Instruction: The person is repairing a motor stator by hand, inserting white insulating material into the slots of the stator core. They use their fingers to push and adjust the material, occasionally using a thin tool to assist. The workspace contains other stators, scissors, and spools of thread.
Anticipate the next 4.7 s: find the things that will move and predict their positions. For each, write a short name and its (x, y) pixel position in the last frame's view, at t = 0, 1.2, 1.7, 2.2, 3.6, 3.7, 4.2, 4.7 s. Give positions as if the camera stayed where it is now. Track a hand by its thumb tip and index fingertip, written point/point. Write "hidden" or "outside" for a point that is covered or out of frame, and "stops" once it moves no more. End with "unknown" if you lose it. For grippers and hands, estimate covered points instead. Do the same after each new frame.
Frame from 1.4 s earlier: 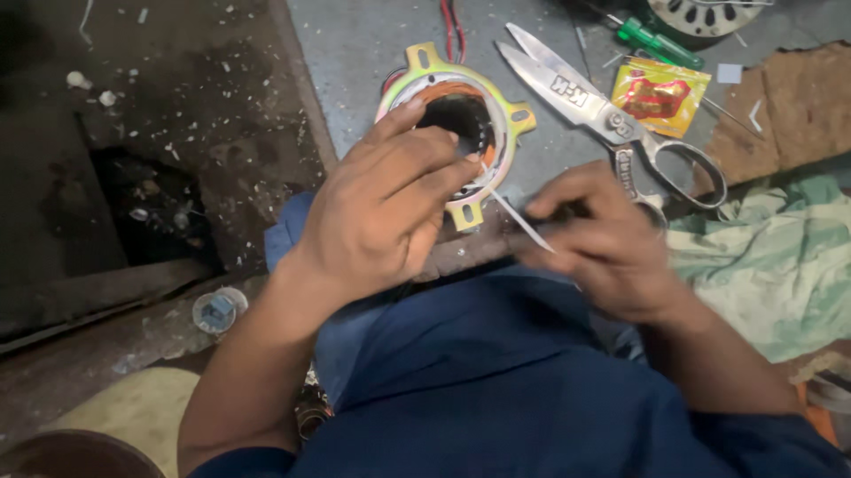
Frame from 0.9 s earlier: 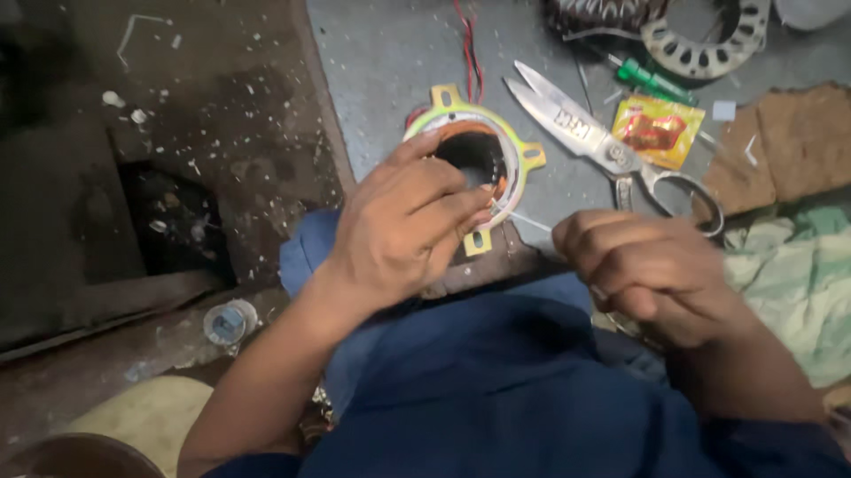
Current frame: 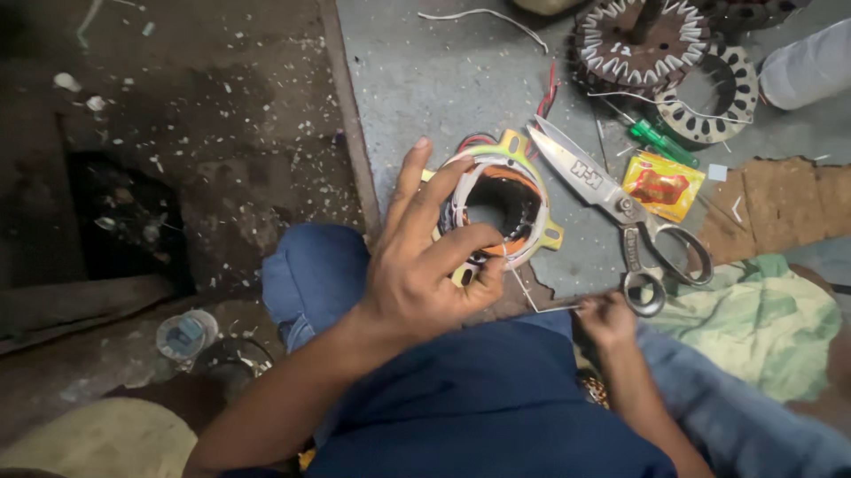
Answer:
copper-wound stator with brass mounting ring: (489, 208) (513, 243) (520, 246) (523, 244) (519, 243) (521, 245) (492, 208) (478, 204)
white lacing thread: (537, 309) (541, 275) (570, 276) (586, 287) (557, 303) (559, 306) (531, 294) (511, 281)
left hand: (494, 255)/(487, 233) (530, 280)/(522, 290) (536, 284)/(531, 300) (530, 304)/(526, 318) (493, 296)/(495, 319) (497, 298)/(501, 315) (494, 261)/(477, 226) (469, 254)/(487, 240)
right hand: (609, 253)/(598, 254) (644, 290)/(641, 285) (619, 296)/(588, 263) (634, 314)/(603, 278) (584, 345)/(570, 317) (575, 339)/(555, 314) (539, 285)/(536, 278) (518, 293)/(539, 285)

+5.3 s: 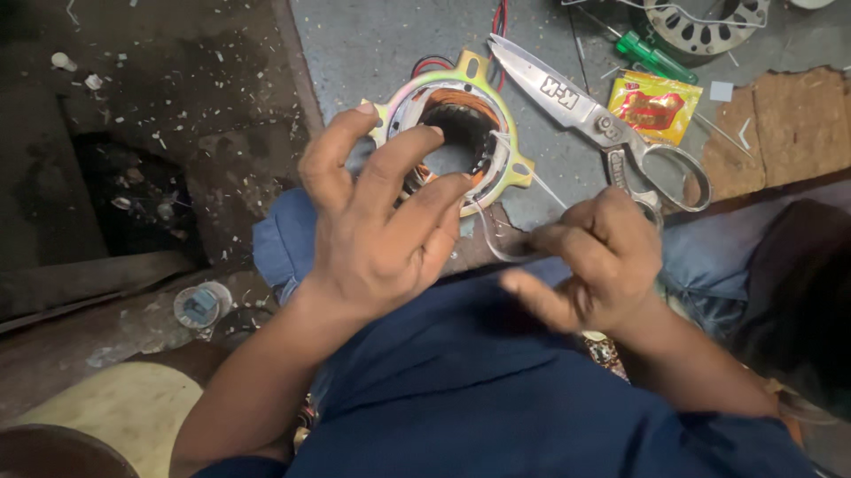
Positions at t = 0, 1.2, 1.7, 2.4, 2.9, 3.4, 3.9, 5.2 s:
copper-wound stator with brass mounting ring: (447, 146) (444, 143) (448, 142) (447, 153) (466, 156) (492, 186) (496, 188) (450, 143)
white lacing thread: (492, 246) (500, 214) (527, 193) (523, 272) (559, 269) (538, 237) (561, 235) (531, 198)
left hand: (449, 197)/(461, 179) (447, 195)/(466, 176) (473, 200)/(466, 174) (448, 205)/(440, 172) (472, 210)/(463, 189) (498, 222)/(475, 220) (497, 228)/(472, 223) (463, 201)/(475, 184)
right hand: (508, 272)/(536, 239) (505, 234)/(510, 216) (622, 218)/(600, 246) (649, 325)/(624, 339) (597, 282)/(587, 287) (642, 218)/(645, 212) (623, 207)/(606, 202) (487, 282)/(503, 271)

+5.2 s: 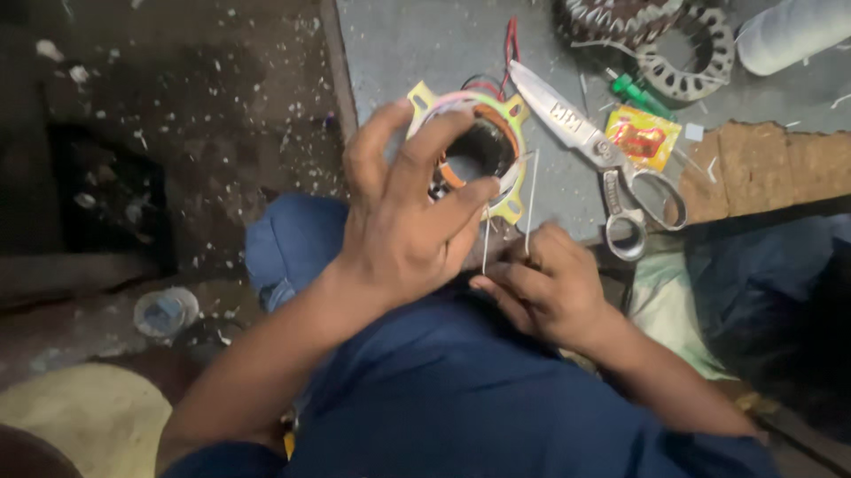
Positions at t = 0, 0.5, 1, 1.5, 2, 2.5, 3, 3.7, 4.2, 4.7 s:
copper-wound stator with brass mounting ring: (465, 153) (469, 150) (468, 153) (465, 155) (465, 155) (459, 155) (462, 157) (459, 156) (454, 152) (473, 172)
white lacing thread: (529, 212) (487, 232) (538, 195) (493, 253) (497, 290) (483, 225) (553, 265) (551, 227) (645, 279) (605, 270)
left hand: (471, 207)/(486, 191) (477, 203)/(490, 185) (479, 201)/(490, 187) (473, 203)/(484, 188) (465, 208)/(477, 190) (461, 207)/(472, 187) (462, 209)/(474, 190) (475, 203)/(474, 178) (455, 205)/(445, 179) (474, 224)/(469, 208)
right hand: (483, 289)/(500, 278) (484, 254)/(512, 245) (493, 280)/(516, 262) (531, 326)/(540, 312) (561, 341)/(565, 330) (485, 241)/(504, 225) (590, 297)/(569, 310) (690, 279)/(642, 296) (767, 429)/(736, 441) (674, 302)/(665, 309)

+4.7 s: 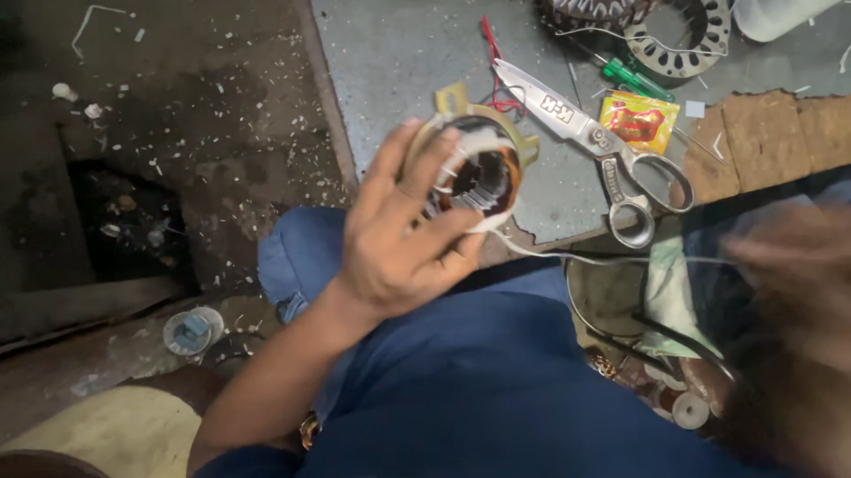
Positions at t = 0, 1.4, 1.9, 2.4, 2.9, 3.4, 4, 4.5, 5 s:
copper-wound stator with brass mounting ring: (468, 173) (463, 152) (454, 156) (452, 158) (445, 161) (452, 163) (445, 158) (480, 189) (496, 194)
white lacing thread: (612, 260) (503, 240) (499, 249) (523, 260) (500, 237) (512, 214) (653, 252) (609, 237) (562, 250)
left hand: (474, 224)/(467, 209) (472, 201)/(450, 169) (459, 208)/(474, 176) (453, 223)/(473, 184) (449, 221)/(466, 188) (473, 221)/(464, 190) (453, 209)/(440, 186) (481, 232)/(478, 214) (502, 266)/(504, 244)
right hand: (687, 288)/(676, 296) (555, 212)/(530, 202) (507, 224)/(488, 226) (630, 333)/(636, 341) (541, 291)/(539, 267) (627, 231)/(593, 264) (830, 423)/(788, 407) (701, 325)/(720, 317) (586, 230)/(581, 221)

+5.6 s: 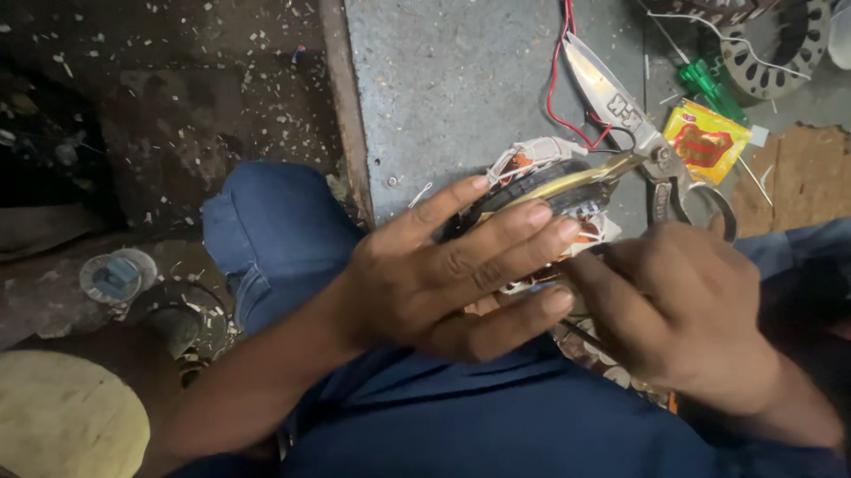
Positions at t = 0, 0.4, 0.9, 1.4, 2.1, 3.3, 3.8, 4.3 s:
copper-wound stator with brass mounting ring: (545, 212) (530, 174) (490, 140) (499, 145) (496, 145) (483, 161) (484, 147) (527, 184)
white lacing thread: (532, 284) (567, 265) (525, 239) (582, 185) (530, 268) (561, 230) (713, 279) (572, 249)
left hand: (529, 285)/(556, 285) (539, 226)/(525, 194) (485, 205)/(477, 167) (496, 206)/(518, 177) (491, 211)/(517, 183) (497, 224)/(496, 195) (475, 210)/(469, 183) (522, 235)/(512, 233)
right hand: (588, 290)/(582, 255) (609, 269)/(592, 223) (511, 241)/(536, 216) (511, 243)/(523, 228) (673, 429)/(665, 408) (663, 302)/(612, 296) outside/(849, 437) (644, 262)/(643, 255)

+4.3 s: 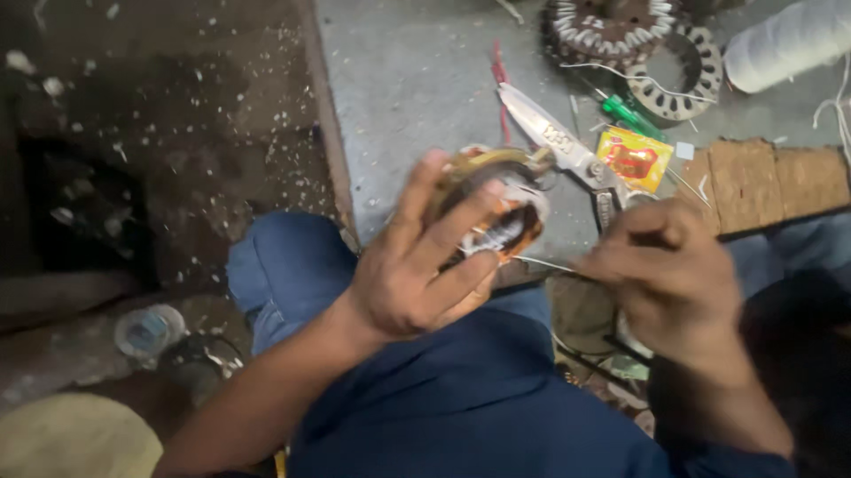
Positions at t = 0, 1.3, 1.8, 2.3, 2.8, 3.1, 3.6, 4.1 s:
copper-wound stator with brass mounting ring: (489, 204) (470, 173) (461, 172) (461, 172) stops
white lacing thread: (545, 263) (528, 232) (537, 194) (491, 282) (548, 199) (542, 185) (562, 346) (506, 273)
left hand: (493, 250)/(479, 245) (478, 219)/(461, 188) (459, 226)/(475, 204) (459, 229)/(471, 205) (456, 226)/(470, 198) (455, 227)/(473, 197) (456, 228)/(477, 201) (453, 227)/(470, 202)
right hand: (612, 270)/(605, 262) (543, 189)/(506, 169) (498, 257)/(526, 219) (539, 336)/(512, 321) (487, 281)/(515, 250) (486, 251)/(504, 234) outside/(703, 457) (505, 297)/(506, 277)

